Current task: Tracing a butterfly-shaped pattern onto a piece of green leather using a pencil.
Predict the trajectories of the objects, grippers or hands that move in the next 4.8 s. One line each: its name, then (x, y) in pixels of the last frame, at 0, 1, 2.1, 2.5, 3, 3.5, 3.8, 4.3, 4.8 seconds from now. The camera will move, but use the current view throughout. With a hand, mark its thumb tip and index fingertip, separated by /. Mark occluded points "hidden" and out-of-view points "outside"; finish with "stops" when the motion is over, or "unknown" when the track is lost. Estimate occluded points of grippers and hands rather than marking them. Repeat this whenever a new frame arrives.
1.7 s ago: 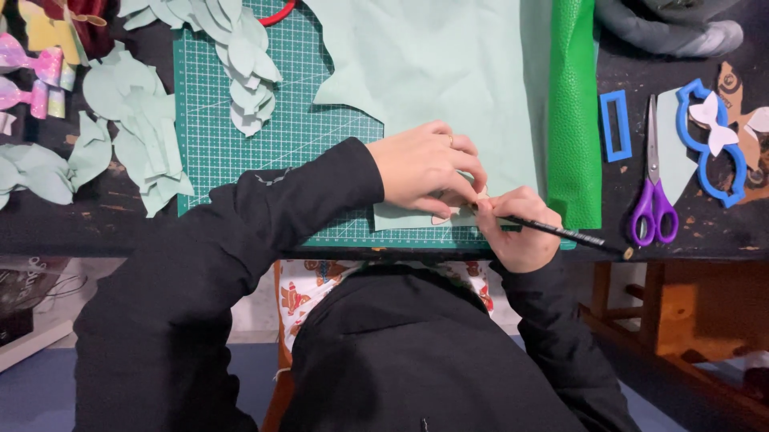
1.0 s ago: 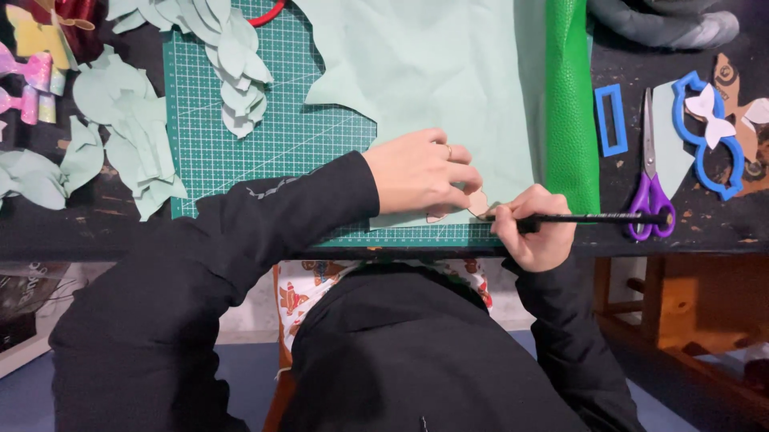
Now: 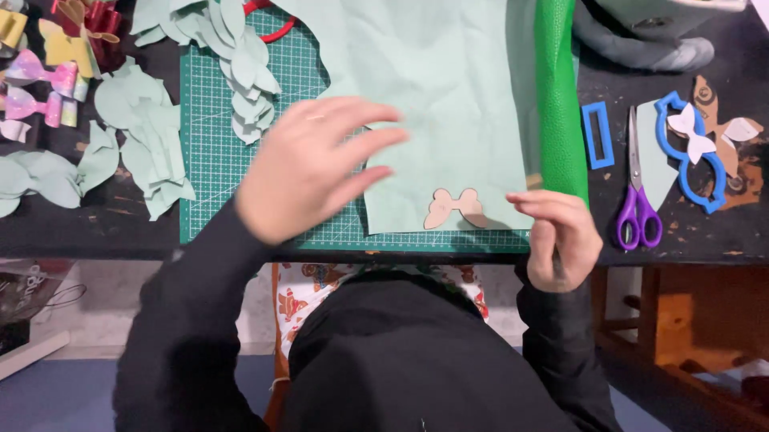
black pencil: (535, 192) (599, 233) (468, 196) (458, 181) (462, 194) (472, 191) stops
wooden butterfly template: (455, 206) (573, 190) (411, 172) (405, 169) (397, 173) (401, 177) (399, 172) (398, 173) (401, 179)
left hand: (387, 174)/(399, 134) (357, 179)/(347, 152) (368, 203)/(358, 169) (367, 205)/(361, 170) (370, 213)/(359, 170) (370, 213)/(361, 174) (371, 210)/(359, 168) (378, 208)/(373, 159) (379, 211)/(378, 168)
right hand: (541, 211)/(532, 205) (582, 196)/(594, 194) (442, 167)/(440, 157) (425, 165)/(424, 155) (433, 180)/(431, 178) (429, 195)/(444, 163) (426, 188)/(442, 151) (427, 193)/(443, 154) (432, 202)/(446, 159)

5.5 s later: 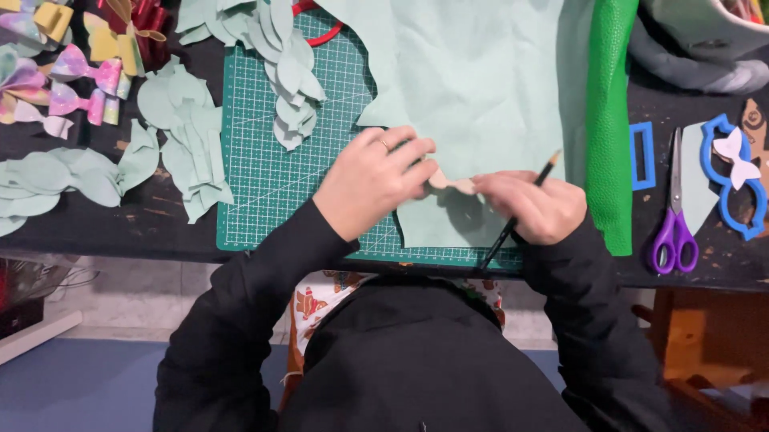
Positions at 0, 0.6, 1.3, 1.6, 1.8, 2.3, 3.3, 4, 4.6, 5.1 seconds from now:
black pencil: (519, 214) (520, 210) (518, 211) (520, 212) (521, 211) (515, 208) (497, 222) (502, 194) (497, 194) (494, 194)
left hand: (421, 187)/(427, 164) (423, 179)/(411, 178) (437, 190)/(413, 196) (443, 193)/(417, 198) (446, 192)/(418, 198) (418, 182)/(426, 178) (414, 206)/(411, 172) (414, 202)/(408, 181) (414, 214)/(414, 189) (410, 226)/(394, 191)
right hand: (491, 193)/(484, 182) (489, 184)/(487, 161) (487, 192)/(488, 167) (492, 189)/(490, 166) (493, 190)/(489, 165) (489, 182)/(487, 163) (457, 212)/(479, 173) (476, 170)/(479, 155) (469, 171)/(471, 156) (465, 172)/(466, 157)

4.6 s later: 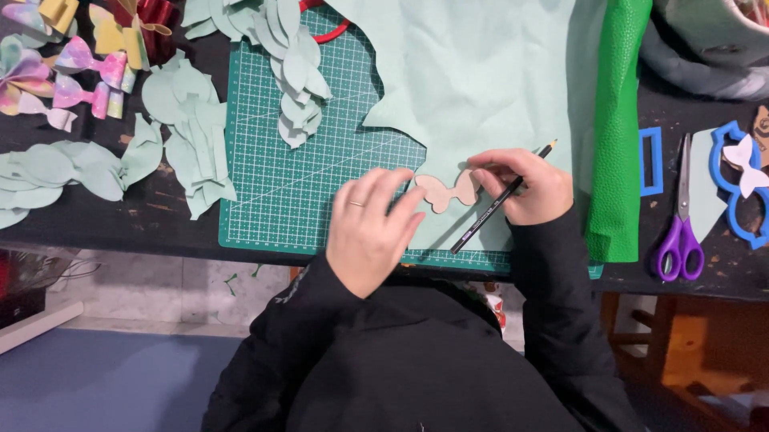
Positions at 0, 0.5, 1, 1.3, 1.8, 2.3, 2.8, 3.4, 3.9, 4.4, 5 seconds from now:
black pencil: (503, 197) (500, 196) (500, 195) (502, 197) (500, 199) (505, 192) (629, 194) (575, 152) (568, 163) (552, 177) (540, 186)
left hand: (419, 215)/(420, 189) (414, 227)/(399, 192) (413, 235)/(431, 203) (412, 235)/(428, 205) (413, 241)/(426, 204) (455, 234)/(450, 187) (471, 240)/(458, 187) (465, 238)/(456, 188) stops
right hand: (476, 172)/(478, 157) (471, 173)/(473, 157) (470, 172)/(472, 157) (473, 180)/(478, 159) (470, 181)/(470, 164) (471, 183)/(467, 166) (592, 156)/(561, 157) (503, 147)/(533, 142) (498, 149)/(526, 149) (486, 156)/(506, 163) (473, 180)/(494, 175)

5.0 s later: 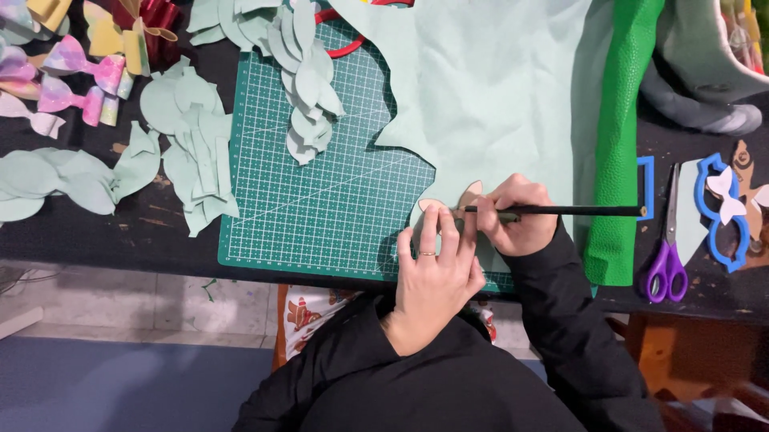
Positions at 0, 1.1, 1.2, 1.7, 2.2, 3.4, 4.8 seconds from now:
black pencil: (550, 210) (556, 203) (547, 207) (540, 204) (508, 192) (589, 195) (590, 206)
wooden butterfly template: (453, 209) (454, 206) (452, 208) (450, 207) (431, 200) (486, 188) (492, 185)
left hand: (472, 255)/(466, 210) (471, 254)/(461, 220) (471, 256)/(464, 216) (469, 257)/(453, 234) (470, 259)/(455, 221) (473, 222)/(484, 200) (479, 219)/(488, 196)
right hand: (482, 200)/(505, 197) (483, 197)/(508, 195) (479, 198)/(503, 197) (471, 197)/(493, 195) (439, 192)/(462, 186) (518, 174)/(550, 173) (518, 182)/(546, 183)

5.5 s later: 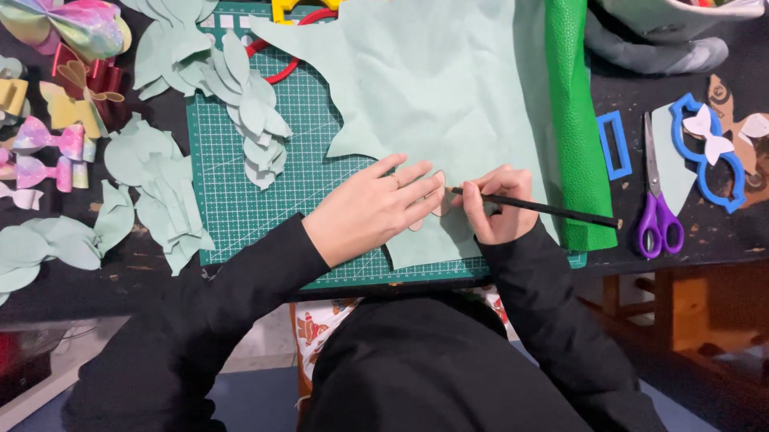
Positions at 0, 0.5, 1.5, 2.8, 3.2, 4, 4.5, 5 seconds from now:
black pencil: (535, 208) (536, 209) (537, 223) (530, 215) (513, 226) (505, 237) (499, 240) (505, 225)
left hand: (410, 219)/(437, 187) (415, 217)/(438, 190) (420, 222)/(439, 200) (419, 222)/(437, 204) (415, 224)/(434, 207) (417, 228)/(429, 211) (415, 225)/(425, 210) (417, 215)/(431, 208)
right hand: (466, 188)/(491, 185) (467, 192)/(493, 191) (470, 199)/(495, 200) (461, 204)/(484, 202) (446, 211)/(469, 210) (435, 226)/(457, 222) (429, 226)/(445, 224) (434, 218)/(455, 213)

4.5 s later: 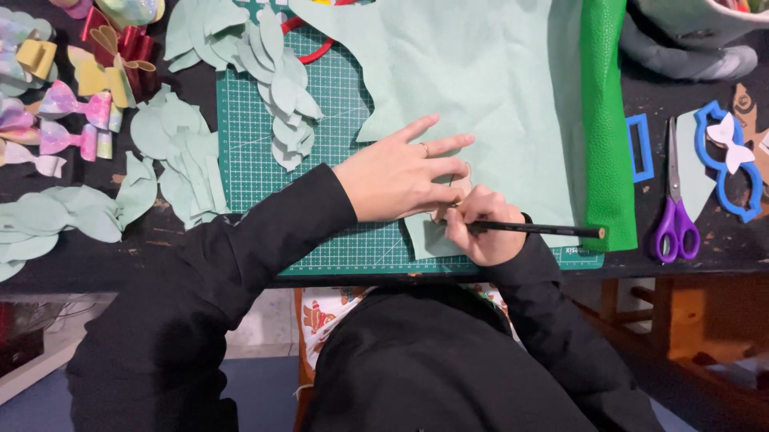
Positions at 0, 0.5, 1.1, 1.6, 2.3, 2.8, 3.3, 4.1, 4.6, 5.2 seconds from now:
black pencil: (523, 228) (530, 213) (518, 217) (510, 226) (504, 143) (501, 158) (497, 161) (638, 236) (632, 280) (565, 226)
wooden butterfly template: (454, 193) (452, 190) (455, 188) (457, 185) (420, 179) (422, 178) (423, 175) (444, 187) (462, 149) (505, 187)
left hand: (437, 209)/(449, 193) (440, 199)/(455, 192) (438, 191)/(448, 190) (437, 188)/(443, 189) (467, 246)/(447, 211) (473, 248)/(457, 197) (474, 247)/(455, 202) (440, 206)/(419, 163) (437, 161)/(424, 143) (493, 174)/(483, 163)
right hand: (450, 210)/(468, 209) (457, 202)/(480, 198) (450, 201)/(470, 201) (441, 201)/(463, 199) (442, 168)/(464, 155) (437, 171)/(458, 162) (430, 167)/(453, 158) (598, 189)/(626, 191) (602, 226)/(623, 224) (535, 192)/(555, 164)

